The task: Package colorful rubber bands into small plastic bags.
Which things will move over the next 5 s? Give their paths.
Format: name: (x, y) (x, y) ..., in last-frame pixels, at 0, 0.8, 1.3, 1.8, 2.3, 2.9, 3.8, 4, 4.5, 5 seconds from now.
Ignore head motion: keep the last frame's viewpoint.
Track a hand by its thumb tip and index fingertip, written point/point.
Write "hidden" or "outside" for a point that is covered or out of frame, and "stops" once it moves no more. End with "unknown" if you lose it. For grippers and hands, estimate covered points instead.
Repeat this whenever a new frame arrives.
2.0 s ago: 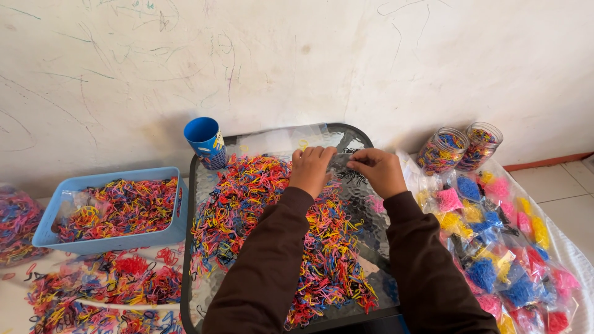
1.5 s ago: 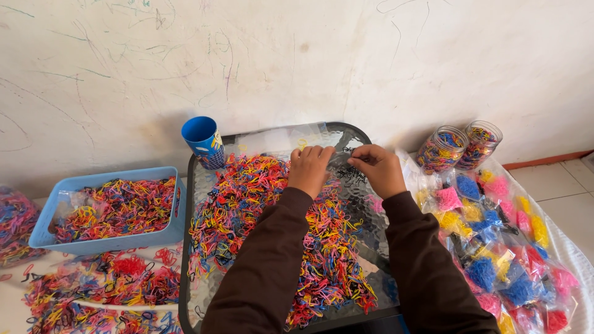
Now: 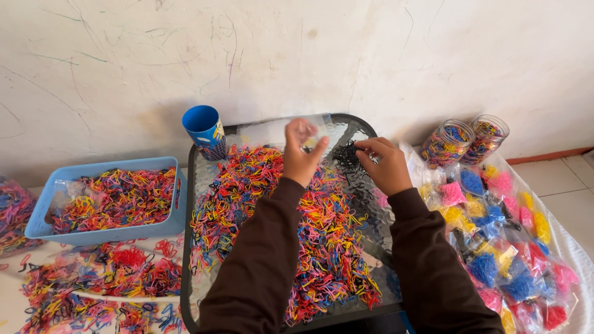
small clear plastic bag: (312, 135) (339, 146) (343, 148) (340, 150) (339, 148) (314, 134) (337, 142) stops
bunch of black rubber bands: (347, 157) (355, 156) (363, 144) (347, 160) (347, 160) (347, 160) (362, 141) (371, 132) (359, 140) (363, 138)
left hand: (327, 137)/(307, 121) (331, 167)/(334, 139) (329, 169)/(338, 140) (327, 168)/(338, 141) (326, 166)/(336, 141) (324, 144)/(300, 126) (330, 162)/(330, 134) (329, 162)/(332, 134) stops
right hand: (357, 153)/(355, 144) (352, 164)/(351, 148) (364, 147)/(364, 139) (356, 154)/(348, 149) (351, 153)/(352, 145) (343, 165)/(355, 140) (355, 143)/(355, 137) (365, 133)/(365, 127) (360, 140)/(354, 136) (366, 137)/(360, 132)

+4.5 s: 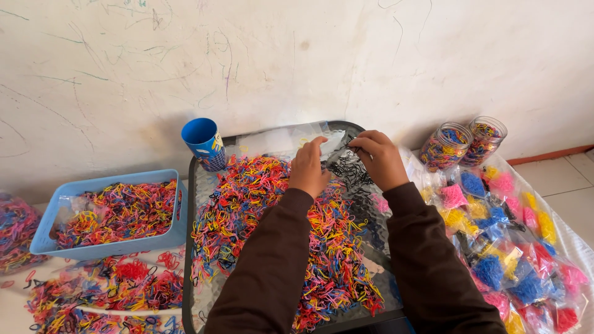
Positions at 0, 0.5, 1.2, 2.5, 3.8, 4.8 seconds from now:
small clear plastic bag: (334, 151) (337, 150) (339, 153) (314, 141) (335, 150) (334, 151)
bunch of black rubber bands: (354, 148) (358, 146) (357, 146) (347, 162) (337, 152) (329, 158)
left hand: (323, 170)/(325, 141) (323, 170)/(327, 141) (327, 173)/(336, 143) (336, 154)/(313, 138) (334, 168)/(326, 139) (336, 168)/(325, 139)
right hand: (357, 147)/(351, 144) (363, 144)/(356, 140) (354, 152)/(362, 140) (352, 173)/(350, 150) (361, 140)/(360, 133) (366, 140)/(350, 140)

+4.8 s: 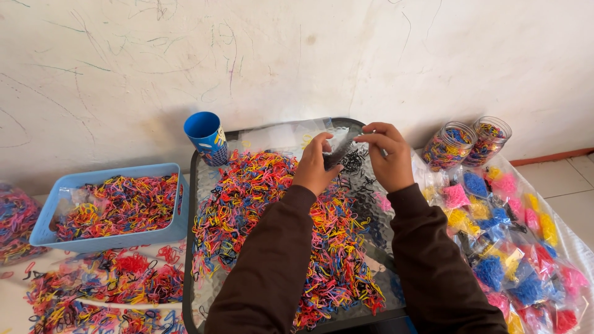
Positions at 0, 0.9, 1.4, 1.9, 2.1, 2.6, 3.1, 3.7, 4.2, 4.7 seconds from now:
small clear plastic bag: (339, 149) (330, 150) (329, 151) (336, 151) (337, 151) (336, 156) (337, 155) (336, 150) (315, 141) (314, 142)
bunch of black rubber bands: (334, 157) (329, 156) (328, 158) (329, 160) (330, 160) (331, 160) (331, 161) (328, 158) (315, 148) (315, 147)
left hand: (340, 167)/(330, 137) (348, 161)/(327, 140) (339, 161)/(320, 139) (336, 166)/(322, 140) (334, 166)/(325, 141) (333, 168)/(327, 142) (333, 168)/(328, 142) (335, 163)/(322, 140) (335, 151)/(307, 139) (335, 150)/(307, 138)
right hand: (372, 139)/(356, 138) (360, 144)/(361, 121) (343, 164)/(343, 150) (357, 159)/(350, 154) (369, 142)/(364, 136) (356, 146)/(349, 140) (358, 147)/(357, 142) (374, 139)/(361, 129) (349, 182)/(348, 149) (356, 158)/(350, 160)

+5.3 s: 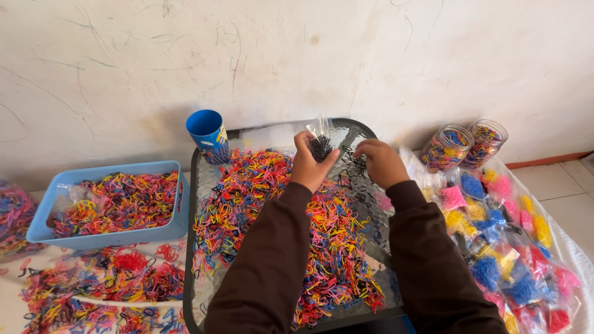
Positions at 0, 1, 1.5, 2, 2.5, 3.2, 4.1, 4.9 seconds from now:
small clear plastic bag: (320, 142) (329, 152) (338, 155) (340, 156) (321, 142) (322, 145) (322, 146) (325, 148)
bunch of black rubber bands: (320, 148) (327, 156) (334, 161) (335, 161) (320, 146) (321, 149) (321, 151) (325, 153)
left hand: (339, 151)/(313, 137) (338, 160)/(325, 148) (341, 170)/(329, 153) (340, 170)/(329, 155) (338, 148)/(316, 142) (340, 154)/(317, 142) stops
right hand: (369, 153)/(357, 157) (359, 170)/(355, 167) (366, 142)/(365, 132) (358, 151)/(359, 146) (367, 153)/(364, 144) (361, 183)/(355, 175) (355, 163)/(353, 157) (362, 169)/(359, 165)

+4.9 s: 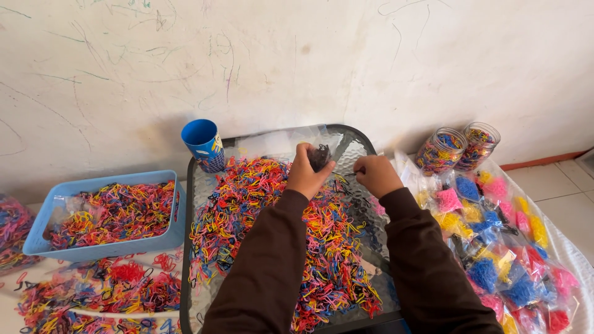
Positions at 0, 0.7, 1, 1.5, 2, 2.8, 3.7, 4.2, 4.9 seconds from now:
small clear plastic bag: (319, 154) (330, 162) (329, 159) (315, 151) (334, 159) (332, 159) (329, 160) (304, 146) (309, 152)
bunch of black rubber bands: (319, 159) (327, 165) (326, 164) (315, 154) (330, 163) (327, 162) (327, 163) (303, 150) (308, 155)
left hand: (335, 163)/(314, 151) (337, 172)/(323, 156) (336, 170)/(321, 155) (331, 159)/(306, 147) (338, 169)/(324, 150) (344, 169)/(319, 139) (350, 176)/(332, 162) (317, 158)/(302, 143) (315, 162)/(305, 147)
right hand: (358, 174)/(354, 170) (350, 148)/(342, 145) (359, 150)/(342, 142) (353, 179)/(353, 175) (360, 141)/(362, 141) (357, 144)/(357, 144) (341, 156)/(342, 139) (325, 170)/(328, 166) (334, 157)/(336, 151)

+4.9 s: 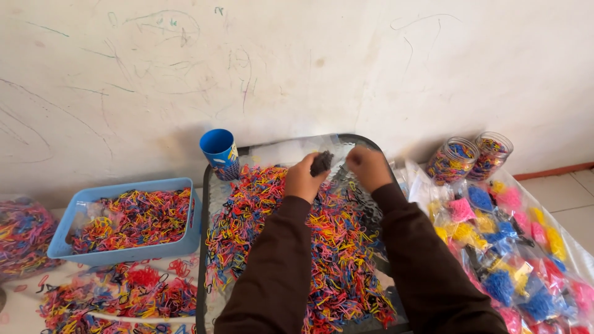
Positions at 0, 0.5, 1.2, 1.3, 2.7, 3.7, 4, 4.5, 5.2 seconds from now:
small clear plastic bag: (322, 161) (326, 163) (320, 160) (320, 160) (307, 153) (332, 166) (330, 164) (343, 157) (335, 155)
bunch of black rubber bands: (321, 163) (325, 166) (320, 162) (320, 163) (308, 156) (331, 167) (329, 166) (341, 160) (334, 156)
left hand: (329, 170)/(319, 155) (329, 174)/(323, 157) (333, 170)/(317, 153) (333, 169)/(317, 153) (325, 161)/(311, 152) (329, 178)/(327, 159) (331, 176)/(326, 157) (338, 163)/(335, 151) (340, 162)/(335, 155)
right hand: (347, 165)/(348, 160) (344, 153)/(339, 149) (345, 169)/(343, 167) (343, 171)/(342, 171) (360, 174)/(362, 171) (351, 158)/(344, 157) (341, 164)/(345, 155) (342, 142)/(348, 141) (335, 154)/(353, 133)

